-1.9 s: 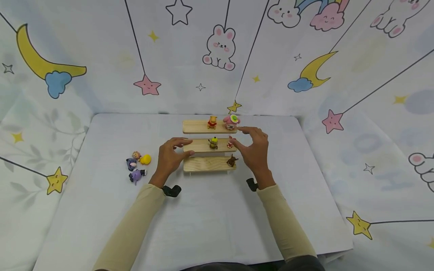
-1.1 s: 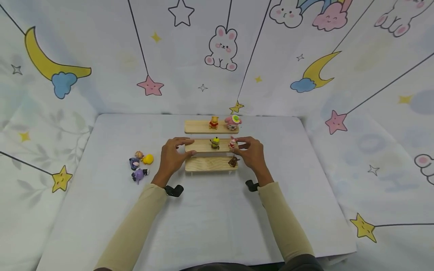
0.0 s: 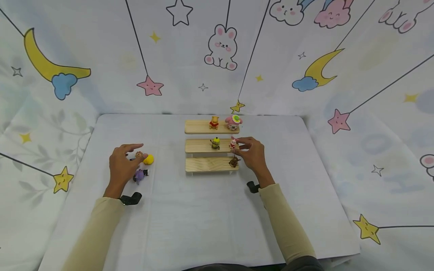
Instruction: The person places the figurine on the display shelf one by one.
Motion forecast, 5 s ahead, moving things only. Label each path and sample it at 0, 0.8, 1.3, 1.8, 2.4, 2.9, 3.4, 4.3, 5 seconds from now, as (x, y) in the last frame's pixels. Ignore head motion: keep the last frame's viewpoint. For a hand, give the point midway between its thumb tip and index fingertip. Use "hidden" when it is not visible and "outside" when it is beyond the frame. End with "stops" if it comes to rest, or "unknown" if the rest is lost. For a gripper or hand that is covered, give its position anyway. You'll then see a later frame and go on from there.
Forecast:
dark blue figurine: (134, 163) (134, 163) (134, 161) (135, 156) (146, 144) (160, 137) (176, 130) (191, 125) (194, 124)
left hand: (145, 150) (135, 161) (138, 160) (140, 154) (149, 143) (162, 133) (177, 127) (194, 121) (197, 121)

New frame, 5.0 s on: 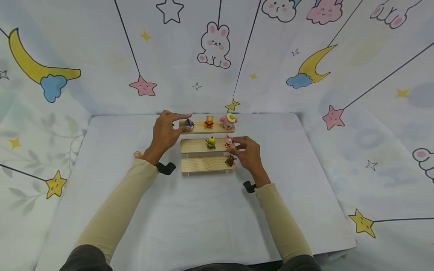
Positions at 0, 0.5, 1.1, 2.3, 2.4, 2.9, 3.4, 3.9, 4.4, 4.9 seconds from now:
small peach figurine: (137, 154) hidden hidden (137, 155) (138, 155) (137, 154) (143, 146) (156, 141) (171, 139) (184, 142)
left hand: (192, 121) (181, 121) (158, 131) (139, 153) (139, 153) (138, 153) (145, 144) (160, 139) (174, 139) (187, 141)

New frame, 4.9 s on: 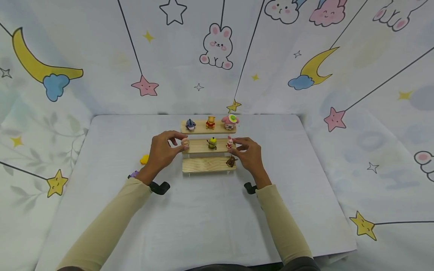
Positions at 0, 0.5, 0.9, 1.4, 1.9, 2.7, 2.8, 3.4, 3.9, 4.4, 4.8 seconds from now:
left hand: (188, 142) (194, 143) (194, 144) (193, 144) (182, 144) (158, 147) (154, 148) (144, 157) stops

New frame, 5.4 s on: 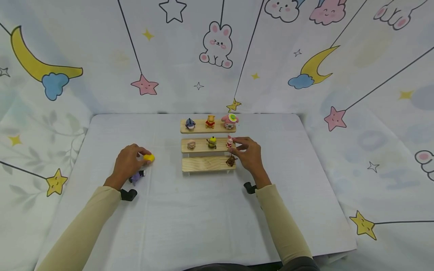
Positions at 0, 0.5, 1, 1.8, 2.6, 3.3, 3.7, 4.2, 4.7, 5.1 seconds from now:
yellow figurine: (149, 157) (152, 155) (165, 155) (192, 160) (208, 164) stops
left hand: (149, 159) (155, 156) (169, 157) (196, 162) (212, 166) (215, 164) (213, 164) (196, 164) (168, 164) (144, 168)

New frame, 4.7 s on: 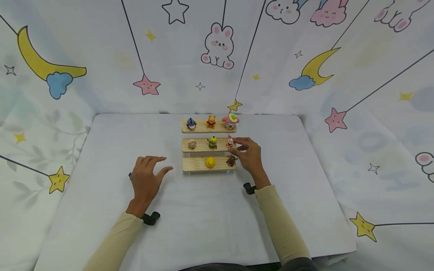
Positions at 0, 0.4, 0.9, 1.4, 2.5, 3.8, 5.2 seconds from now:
purple and black figurine: (136, 174) (136, 174) (136, 174) (136, 175) (137, 170) (149, 158) (190, 163)
left hand: (169, 163) (145, 167) (138, 170) (136, 174) (136, 166) (152, 158) (193, 164)

